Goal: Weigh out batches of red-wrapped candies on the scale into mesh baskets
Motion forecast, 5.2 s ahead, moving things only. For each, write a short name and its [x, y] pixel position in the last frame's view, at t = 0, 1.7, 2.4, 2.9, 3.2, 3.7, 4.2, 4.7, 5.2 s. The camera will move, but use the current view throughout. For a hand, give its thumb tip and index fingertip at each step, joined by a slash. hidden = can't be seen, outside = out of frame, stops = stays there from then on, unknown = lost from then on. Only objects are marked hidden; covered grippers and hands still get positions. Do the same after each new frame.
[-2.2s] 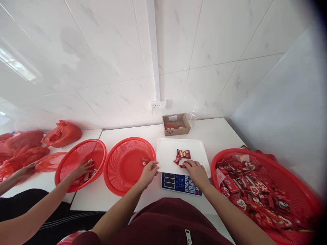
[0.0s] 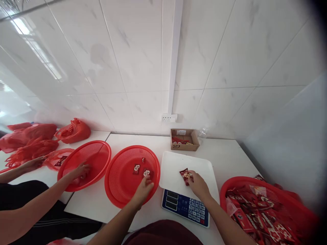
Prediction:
large dark red snack packet: [185, 176] [132, 159] stops
handful of red candies: [147, 174] [146, 166] stops
dark red wrapped candy: hidden hidden hidden hidden hidden hidden hidden [243, 212] [199, 185]
red and white wrapped candy: hidden hidden hidden hidden hidden hidden [294, 240] [223, 213] [183, 196]
left hand: [153, 182]/[150, 176] [168, 182]/[167, 173] [203, 204]/[204, 195] [203, 206]/[204, 197] [208, 207]/[208, 200] [206, 208]/[206, 200] [228, 217]/[225, 207] [225, 204]/[227, 208] [183, 190]/[185, 193]

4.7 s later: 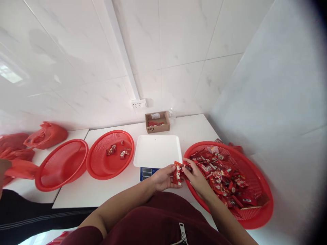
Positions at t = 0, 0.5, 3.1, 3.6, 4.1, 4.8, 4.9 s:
dark red wrapped candy: [188, 167] [165, 158] stops
red and white wrapped candy: [178, 173] [152, 169] [158, 147] stops
small red wrapped candy: hidden hidden hidden hidden [183, 169] [169, 160] [170, 155]
left hand: [176, 166]/[180, 168] [149, 164]/[151, 166] [144, 171]/[145, 171] [142, 171]/[144, 170] [146, 167]/[150, 168] [140, 165]/[144, 169] [139, 165]/[143, 169]
right hand: [182, 167]/[182, 160] [164, 160]/[171, 151] unknown

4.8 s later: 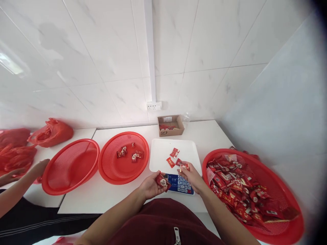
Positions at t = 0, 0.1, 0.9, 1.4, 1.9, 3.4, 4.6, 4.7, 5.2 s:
red mesh basket: [124, 158] [124, 158] [124, 158] [124, 158] [124, 158] [124, 158] [122, 175] [117, 183] [76, 195]
red mesh basket: [71, 166] [71, 166] [71, 166] [71, 166] [71, 166] [71, 166] [71, 166] [72, 160] [109, 140]
small red wrapped candy: [185, 165] [187, 161] [180, 154] stops
dark red candy with white logo: [163, 182] [162, 181] [167, 182] [176, 159] stops
orange-red wrapped candy: hidden hidden [161, 175] [159, 176] [163, 169] [171, 164] stops
left hand: [160, 171]/[164, 175] [159, 170]/[163, 174] [165, 173]/[168, 176] [161, 175]/[162, 174] [167, 167]/[166, 165] [185, 176]/[182, 174] [100, 165]/[97, 161] [98, 164]/[98, 159] [94, 163]/[105, 157]
right hand: [179, 165]/[181, 160] [180, 161]/[185, 154] [170, 187]/[168, 183] [178, 170]/[177, 165] [184, 184]/[183, 181] [226, 195]/[217, 190] [211, 195]/[211, 190] stops

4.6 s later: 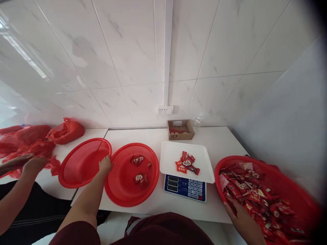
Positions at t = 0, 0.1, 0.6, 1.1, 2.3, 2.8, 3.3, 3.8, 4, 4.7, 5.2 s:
red mesh basket: [132, 174] [126, 181] [90, 188] [106, 174] stops
red mesh basket: [85, 162] [88, 155] [122, 139] [135, 144] stops
dark red wrapped candy: [194, 169] [194, 169] [194, 169] [194, 169] [193, 157] [155, 140] hidden hidden hidden hidden hidden
left hand: [112, 162]/[110, 158] [110, 161]/[110, 156] [107, 159]/[117, 155] [143, 154]/[142, 147] [194, 160]/[192, 158] [158, 141]/[156, 140] [160, 149]/[158, 144] [182, 168]/[188, 167] [178, 166]/[184, 166] [150, 152]/[150, 147] [158, 155]/[157, 151]
right hand: [225, 203]/[225, 198] [225, 203]/[225, 198] [225, 202]/[226, 198] [224, 203]/[225, 198] [225, 201]/[223, 197] [225, 201]/[224, 198] [225, 201]/[224, 198] [224, 201]/[224, 199] [224, 201]/[224, 200] [228, 196]/[222, 192] [245, 206]/[253, 196]

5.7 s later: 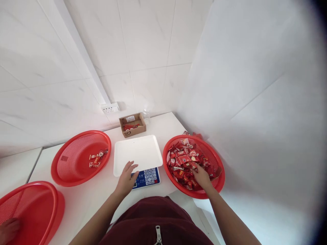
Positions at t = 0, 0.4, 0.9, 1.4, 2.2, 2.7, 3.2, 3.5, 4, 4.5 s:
small red wrapped candy: hidden hidden [190, 166] [175, 173] [142, 153] stops
orange-red wrapped candy: hidden hidden hidden hidden hidden hidden hidden [180, 173] [153, 163] [139, 160]
left hand: [136, 171]/[138, 166] [170, 174]/[169, 168] [180, 169]/[178, 168] [166, 170]/[165, 170] [135, 156]/[134, 152] [130, 169]/[130, 167] [134, 173]/[135, 171] [133, 173]/[133, 173] [131, 176]/[131, 176] [130, 178]/[130, 178]
right hand: [192, 168]/[191, 165] [195, 160]/[195, 162] [174, 174]/[170, 171] [164, 180]/[160, 167] [157, 173]/[160, 163] [179, 173]/[181, 164] [177, 175]/[177, 171] [180, 173]/[178, 171] [154, 163]/[154, 157] unknown

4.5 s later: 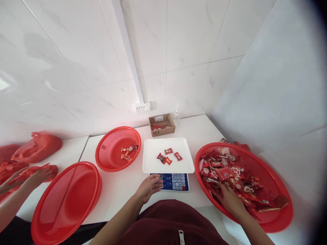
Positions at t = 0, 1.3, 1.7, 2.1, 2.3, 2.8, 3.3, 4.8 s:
red and white wrapped candy: hidden hidden [210, 171] [189, 178] [175, 182] [174, 160] stops
left hand: [160, 177]/[159, 177] [163, 174]/[163, 173] [162, 175]/[162, 174] [169, 174]/[169, 174] [174, 173]/[174, 174] [167, 165]/[162, 158] [144, 173]/[143, 172] [133, 187]/[133, 185]

